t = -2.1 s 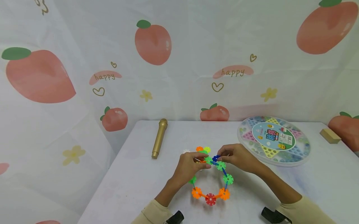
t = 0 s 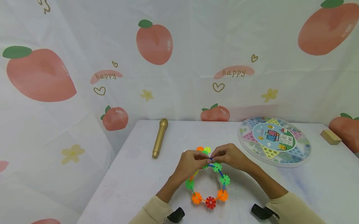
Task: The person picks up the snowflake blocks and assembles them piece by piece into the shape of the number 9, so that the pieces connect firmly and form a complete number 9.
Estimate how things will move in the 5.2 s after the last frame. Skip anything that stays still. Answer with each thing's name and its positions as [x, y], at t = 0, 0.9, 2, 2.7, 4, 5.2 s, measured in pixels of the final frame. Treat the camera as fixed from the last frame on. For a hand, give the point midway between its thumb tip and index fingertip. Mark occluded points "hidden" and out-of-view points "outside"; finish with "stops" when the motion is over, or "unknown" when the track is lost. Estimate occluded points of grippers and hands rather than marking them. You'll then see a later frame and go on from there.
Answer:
yellow snowflake block: [207, 150] [207, 150] [208, 150] [215, 154] [213, 158] [212, 158]
left hand: [209, 161] [204, 165] [204, 167] [205, 165] [205, 163] [207, 162]
right hand: [210, 161] [208, 152] [207, 153] [213, 155] [212, 159] [211, 157]

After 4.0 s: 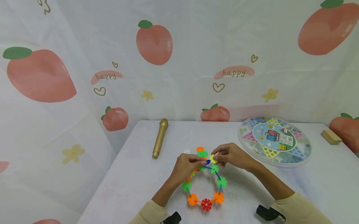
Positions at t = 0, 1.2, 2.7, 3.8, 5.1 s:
multicolored snowflake block ring: [204, 186] [208, 185] [207, 190] [193, 198] [199, 194]
blue snowflake block: [208, 162] [209, 161] [202, 165] [188, 173] [195, 169]
yellow snowflake block: [213, 159] [212, 158] [206, 160] [193, 168] [201, 164]
left hand: [205, 163] [207, 162] [202, 159] [188, 166] [197, 162]
right hand: [212, 159] [211, 157] [207, 156] [196, 169] [210, 161]

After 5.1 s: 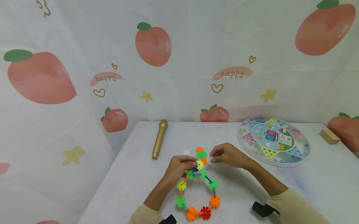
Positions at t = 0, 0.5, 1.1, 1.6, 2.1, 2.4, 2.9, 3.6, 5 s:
multicolored snowflake block ring: [198, 194] [202, 191] [204, 192] [203, 192] [204, 191] [208, 191] [205, 192] [203, 192] [207, 191]
blue snowflake block: [195, 169] [201, 166] [203, 167] [202, 167] [203, 166] [204, 167] [200, 168] [195, 169] [200, 167]
yellow snowflake block: [200, 164] [205, 162] [208, 163] [208, 164] [209, 163] [210, 162] [202, 160] [197, 160] hidden
white snowflake block: [209, 160] [216, 156] [215, 157] [212, 159] [214, 159] [214, 157] [207, 156] [200, 156] [207, 155]
orange snowflake block: [204, 161] [204, 161] [204, 161] [204, 161] [204, 161] [204, 161] [204, 161] [204, 161] [213, 159]
left hand: [196, 162] [203, 159] [205, 160] [205, 161] [207, 160] [207, 160] [206, 159] [200, 158] [207, 158]
right hand: [209, 161] [213, 156] [214, 158] [212, 160] [213, 161] [213, 159] [206, 157] [201, 160] [213, 159]

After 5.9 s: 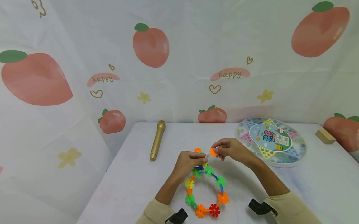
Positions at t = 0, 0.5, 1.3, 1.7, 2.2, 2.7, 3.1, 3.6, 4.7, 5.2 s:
blue snowflake block: [200, 167] [200, 168] [199, 168] [199, 168] [200, 169] [201, 167] [198, 166] [193, 169] stops
yellow snowflake block: [205, 164] [206, 165] [204, 165] [205, 166] [206, 166] [205, 163] [203, 163] [198, 163] [192, 165] [194, 164]
orange snowflake block: [214, 152] [214, 152] [213, 153] [213, 154] [214, 155] [212, 149] [208, 150] [202, 151] [195, 152] [197, 151]
left hand: [206, 159] [207, 159] [207, 160] [207, 160] [209, 160] [208, 156] [206, 152] [199, 152] [193, 153] [196, 152]
right hand: [212, 151] [212, 152] [210, 152] [210, 153] [210, 153] [209, 147] [208, 149] [203, 146] [200, 157] [206, 154]

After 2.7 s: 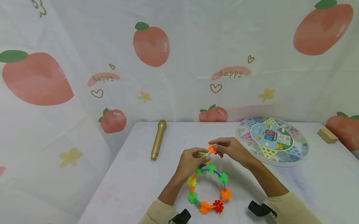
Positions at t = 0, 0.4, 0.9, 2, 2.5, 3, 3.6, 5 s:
blue snowflake block: [202, 166] [199, 166] [194, 168] [190, 171] [192, 169] [198, 167] stops
yellow snowflake block: [206, 162] [204, 163] [199, 162] [193, 165] [195, 163] [202, 162] [204, 162] [205, 162]
orange snowflake block: [213, 149] [209, 150] [203, 150] [196, 151] [198, 150] [206, 149] stops
green snowflake block: hidden hidden hidden [202, 154] [207, 153] [214, 148] stops
left hand: [209, 156] [207, 152] [200, 152] [194, 153] [197, 152] [205, 150] stops
right hand: [210, 147] [209, 149] [204, 146] [201, 156] [207, 154] [213, 150] stops

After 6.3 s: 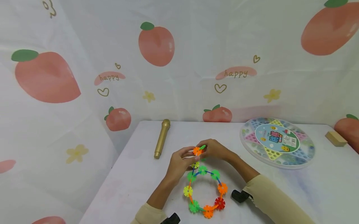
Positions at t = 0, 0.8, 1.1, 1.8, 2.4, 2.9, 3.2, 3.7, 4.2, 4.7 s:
blue snowflake block: [193, 170] [191, 172] [192, 172] [196, 169] [200, 168] [202, 167] [202, 166] [203, 167] [202, 168] [200, 168]
yellow snowflake block: [196, 165] [194, 166] [194, 166] [200, 163] [204, 163] [206, 163] [206, 162] [207, 163] [207, 163] [204, 163]
orange snowflake block: [197, 151] [195, 152] [196, 152] [203, 150] [209, 150] [210, 150] [210, 149] [211, 150] [211, 151] [208, 150]
green snowflake block: [203, 147] [200, 148] [201, 148] [209, 148] [216, 148] [216, 147] [217, 148] [217, 149] [217, 149] [214, 149]
blue snowflake block: hidden hidden hidden [209, 155] [220, 151] [224, 146] [223, 147] [223, 148] [223, 148] [220, 148]
left hand: [196, 153] [194, 154] [195, 154] [201, 151] [210, 151] stops
right hand: [195, 155] [194, 161] [194, 161] [208, 157] [220, 151] [223, 145] [222, 145] [222, 146] [221, 147] [219, 145]

